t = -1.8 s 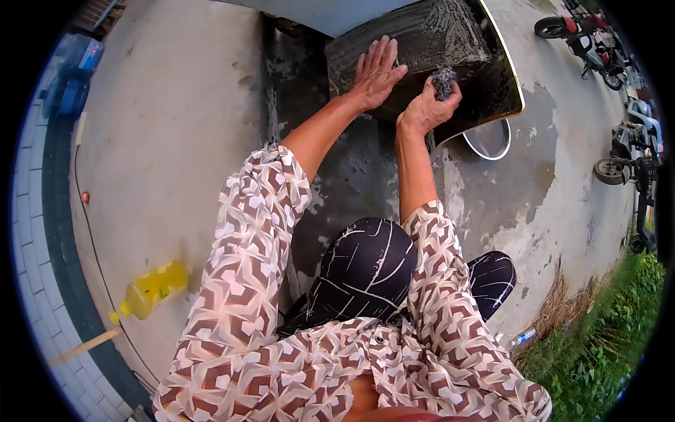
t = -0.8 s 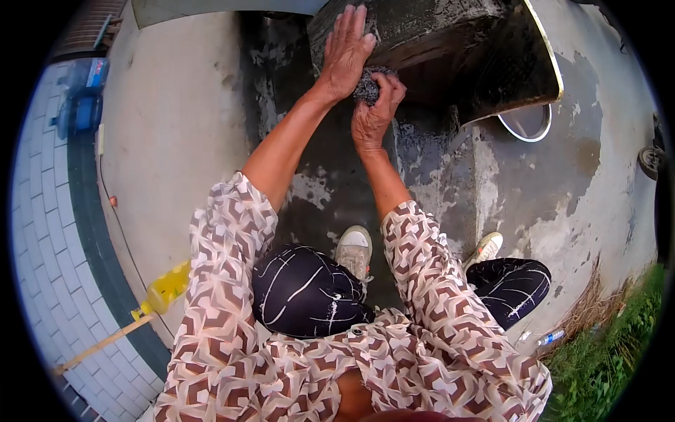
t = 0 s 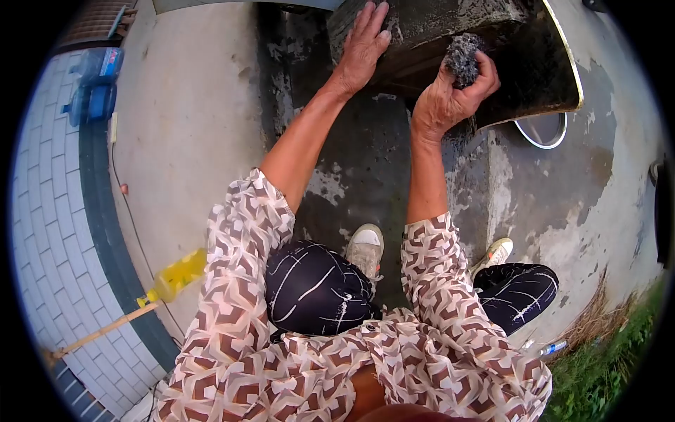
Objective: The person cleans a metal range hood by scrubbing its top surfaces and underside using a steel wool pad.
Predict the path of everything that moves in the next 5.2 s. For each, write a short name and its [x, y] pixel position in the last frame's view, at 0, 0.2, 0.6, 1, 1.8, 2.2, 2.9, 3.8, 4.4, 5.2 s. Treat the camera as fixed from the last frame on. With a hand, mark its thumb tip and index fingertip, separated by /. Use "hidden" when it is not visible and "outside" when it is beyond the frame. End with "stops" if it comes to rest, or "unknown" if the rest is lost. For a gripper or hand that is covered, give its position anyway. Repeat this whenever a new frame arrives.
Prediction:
steel wool pad: [463, 59] [384, 80] [472, 75] [380, 102] [377, 25] outside [339, 65] [377, 36] [358, 66] [434, 14]
left hand: [388, 33]/[378, 5] [385, 32]/[377, 4] [382, 35]/[368, 9] [380, 37]/[363, 10] [349, 63]/[340, 47] [351, 64]/[344, 55] [366, 89]/[370, 76] [366, 78]/[364, 63] [372, 73]/[367, 60] [374, 77]/[369, 63]
right hand: [446, 65]/[474, 52] [372, 95]/[388, 72] [441, 77]/[466, 65] [378, 115]/[381, 94] [372, 45]/[370, 39] [434, 6]/outside [340, 70]/[336, 67] [380, 46]/[370, 40] [376, 62]/[362, 55] [449, 21]/[426, 3]

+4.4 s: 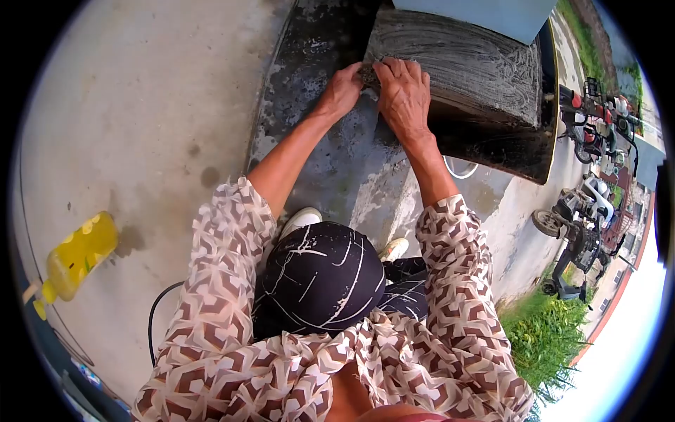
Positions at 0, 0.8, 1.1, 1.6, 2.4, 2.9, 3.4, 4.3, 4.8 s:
steel wool pad: [373, 74] [470, 83] [384, 61] [496, 152] [405, 30] [508, 43] [348, 9] [433, 70] [439, 92]
left hand: [364, 78]/[362, 62] [363, 82]/[361, 65] [360, 77]/[359, 61] [460, 65]/[451, 33] [398, 19]/[398, 14] [506, 86]/[525, 73] [345, 20]/[350, 5] [416, 74]/[449, 59] [425, 95]/[446, 80]
right hand: [393, 81]/[385, 67] [475, 94]/[473, 74] [392, 68]/[384, 47] [507, 167]/[511, 148] [539, 132]/[569, 118] [532, 161]/[531, 150] [532, 165]/[532, 155] stops

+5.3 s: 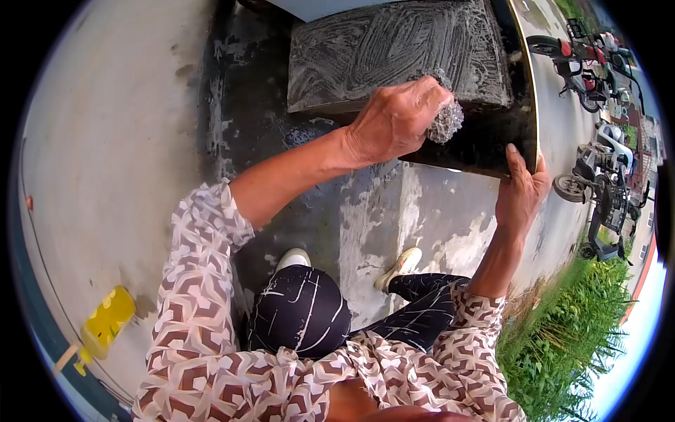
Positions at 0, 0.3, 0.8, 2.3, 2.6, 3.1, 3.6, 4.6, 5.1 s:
steel wool pad: [442, 114] [495, 41] [458, 45] [336, 75] [336, 75] [368, 94] [435, 98] [426, 143] [403, 154]
left hand: [426, 104]/[451, 94] [478, 37]/[483, 33] [427, 49]/[448, 33] [326, 85]/[327, 64] [328, 86]/[327, 65] [352, 106]/[376, 82] [406, 94]/[437, 83] [431, 152]/[426, 130] [404, 159]/[413, 141]
right hand: [513, 147]/[515, 134] [508, 144]/[510, 130] [511, 145]/[511, 130] [454, 109]/[443, 84] [440, 117]/[428, 92] [520, 126]/[523, 115] [520, 126]/[519, 122] [516, 120]/[511, 120] [523, 125]/[515, 116]

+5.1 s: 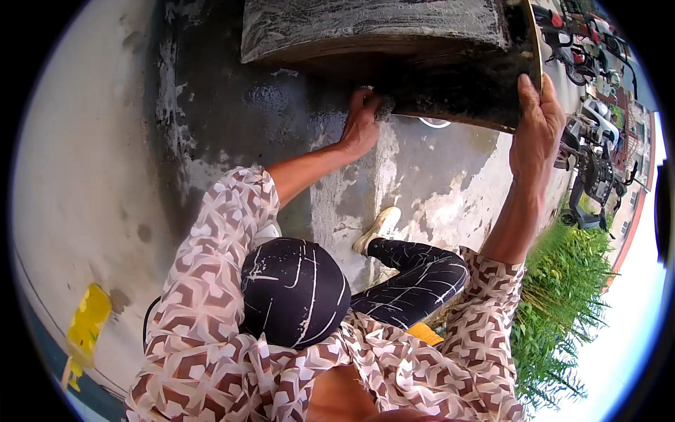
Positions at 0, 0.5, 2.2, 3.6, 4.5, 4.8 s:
steel wool pad: [381, 104] [537, 71] [355, 81] [421, 95] [427, 103] [388, 112]
left hand: [382, 110]/[392, 90] [528, 73]/[551, 56] [374, 89]/[386, 84] [434, 103]/[424, 85] [422, 114]/[430, 96] [392, 119]/[391, 106]
right hand: [528, 74]/[516, 64] [542, 101]/[559, 67] [526, 124]/[512, 94] [616, 162]/[601, 121] [608, 149]/[600, 116] [587, 141]/[586, 114]

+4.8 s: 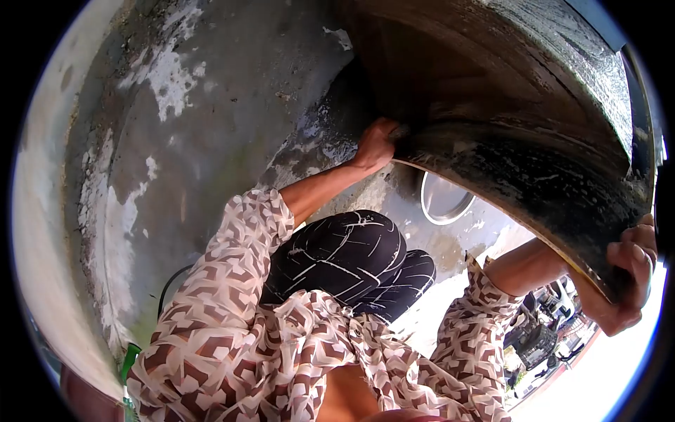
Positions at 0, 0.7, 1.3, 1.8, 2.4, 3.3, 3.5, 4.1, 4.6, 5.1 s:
steel wool pad: [398, 131] [416, 137] [403, 149] [600, 101] [602, 139] [484, 82] [424, 107] [411, 110] [533, 98] [645, 151]
left hand: [396, 141]/[405, 128] [413, 147]/[418, 131] [386, 161]/[406, 146] [585, 73]/[631, 90] [527, 73]/[605, 88] [477, 114]/[488, 111] [414, 109]/[438, 108] [396, 110]/[411, 105] [519, 118]/[526, 117] [630, 163]/[651, 176]
right hand: [611, 293]/[629, 257] [616, 366]/[635, 315] unknown

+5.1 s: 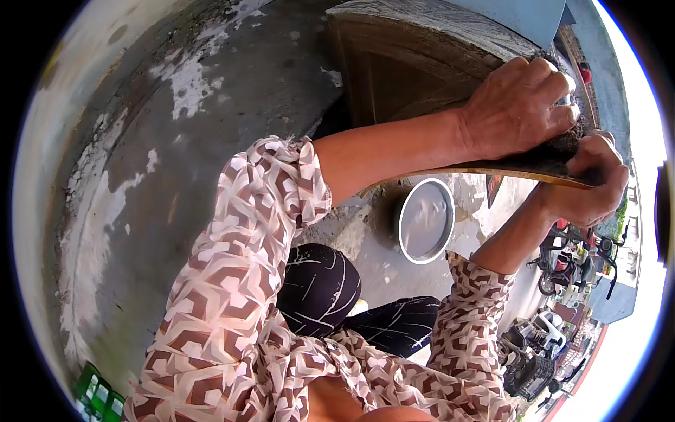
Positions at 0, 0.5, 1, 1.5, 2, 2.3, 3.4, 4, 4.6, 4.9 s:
steel wool pad: [559, 103] [385, 28] [335, 24] [384, 23] [444, 45] [416, 32] [565, 125] [478, 57] [426, 49] [559, 111]
left hand: [551, 118]/[570, 117] [357, 33]/[401, 8] [327, 33]/[345, 8] [370, 25]/[387, 1] [427, 39]/[438, 23] [415, 41]/[439, 26] [547, 112]/[561, 102] [471, 54]/[484, 45] [399, 56]/[432, 32] [543, 121]/[566, 110]
right hand: [614, 162]/[591, 131] [620, 166]/[585, 133] [626, 184]/[595, 136] [621, 190]/[600, 147] [622, 178]/[597, 148] [626, 182]/[590, 137] [624, 176]/[584, 143] [627, 178]/[589, 144] [624, 182]/[593, 152] [623, 176]/[593, 146]

